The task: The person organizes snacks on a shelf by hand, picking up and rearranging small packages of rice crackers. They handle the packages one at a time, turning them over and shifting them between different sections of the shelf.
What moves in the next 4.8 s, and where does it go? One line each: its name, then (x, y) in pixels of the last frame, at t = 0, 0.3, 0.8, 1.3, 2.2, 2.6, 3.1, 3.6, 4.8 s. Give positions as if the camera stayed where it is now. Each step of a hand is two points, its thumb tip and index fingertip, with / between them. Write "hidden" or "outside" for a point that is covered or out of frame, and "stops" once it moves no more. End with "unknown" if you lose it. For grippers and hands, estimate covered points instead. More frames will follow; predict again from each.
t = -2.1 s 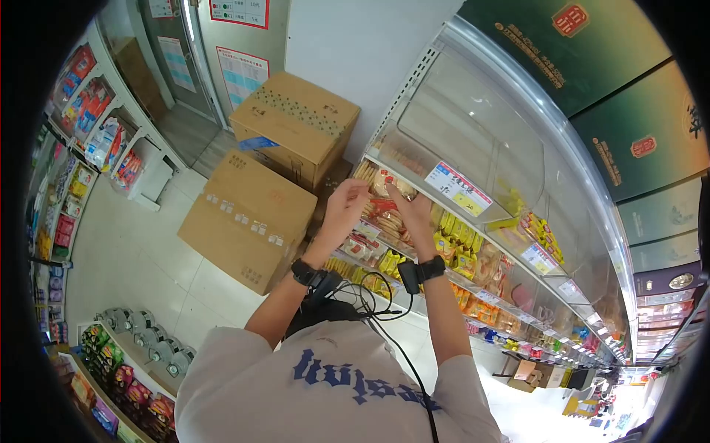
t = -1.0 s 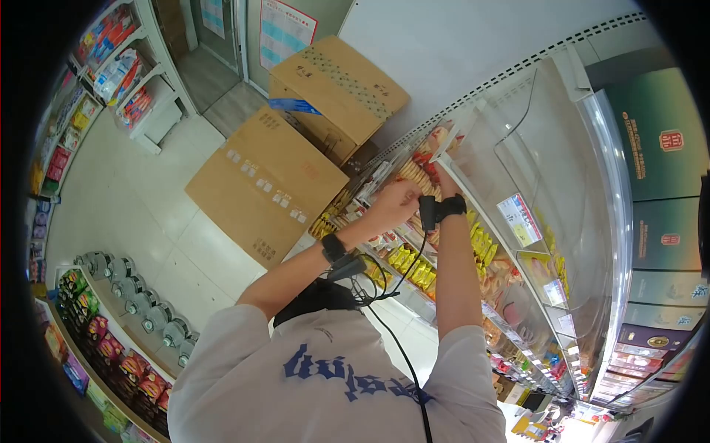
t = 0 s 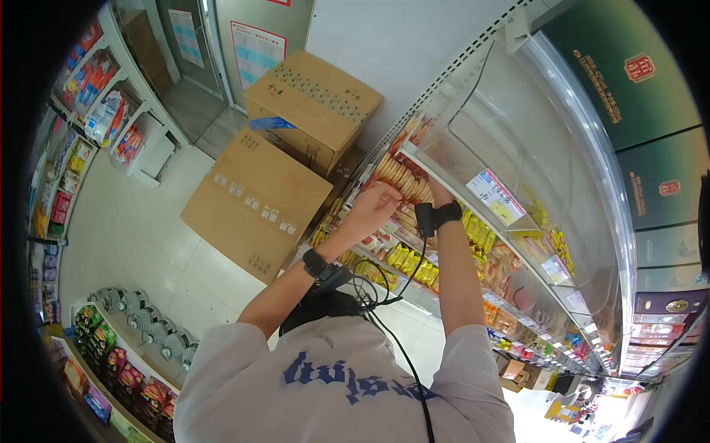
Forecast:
red and clear rice cracker packet: hidden hidden hidden hidden hidden hidden hidden (528, 288) (483, 282)
left hand: (394, 201)/(397, 199) (386, 205)/(390, 202) (378, 202)/(381, 200) (385, 207)/(390, 203) (472, 271)/(469, 271) (493, 285)/(488, 285) (492, 289)/(488, 289) (500, 290)/(495, 290) (493, 279)/(490, 270)

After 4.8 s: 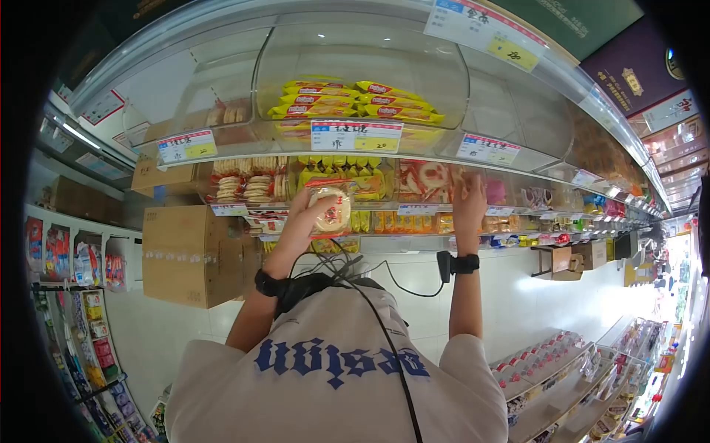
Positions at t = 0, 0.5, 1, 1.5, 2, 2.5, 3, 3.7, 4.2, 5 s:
red and clear rice cracker packet: (328, 208) (348, 198) (334, 203) (325, 199) (339, 204) (333, 208) (331, 203) (329, 188) (283, 187) (228, 188)
red and clear rice cracker packet: hidden hidden hidden (422, 180) (357, 223) hidden hidden hidden hidden hidden
red and clear rice cracker packet: hidden hidden hidden hidden hidden (444, 176) (432, 171) (363, 181) hidden hidden
left hand: (333, 197)/(337, 189) (326, 168)/(348, 165) (335, 195)/(339, 178) (328, 193)/(328, 179) (348, 228)/(353, 189) (334, 208)/(336, 188) (333, 202)/(327, 185) (337, 178)/(333, 163) (280, 184)/(278, 165) (208, 185)/(215, 172)
right hand: (458, 184)/(464, 177) (367, 235)/(352, 219) (413, 188)/(416, 173) (425, 177)/(434, 169) (362, 212)/(366, 189) (369, 180)/(378, 173) (418, 156)/(431, 160) (376, 200)/(378, 172) (306, 188)/(309, 167) (227, 198)/(238, 177)

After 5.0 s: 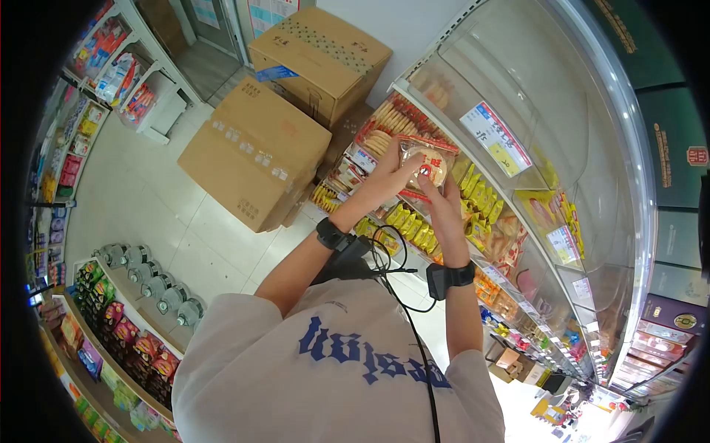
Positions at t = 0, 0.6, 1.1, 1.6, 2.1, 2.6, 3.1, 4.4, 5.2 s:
red and clear rice cracker packet: (425, 167) (457, 130) hidden hidden hidden hidden hidden hidden hidden
red and clear rice cracker packet: hidden hidden hidden hidden hidden hidden hidden (519, 259) (516, 283)
left hand: (425, 156)/(413, 136) (433, 132)/(448, 117) (428, 129)/(443, 109) (428, 131)/(438, 113) (440, 132)/(451, 116) (447, 125)/(451, 109) (446, 130)/(452, 115) (485, 215)/(488, 196) (525, 265)/(519, 266)
right hand: (422, 177)/(429, 160) (450, 137)/(467, 130) (438, 125)/(445, 122) (442, 130)/(449, 128) (451, 129)/(456, 128) (452, 139)/(459, 137) (454, 136)/(461, 135) (520, 258)/(528, 256) (510, 301)/(528, 282)

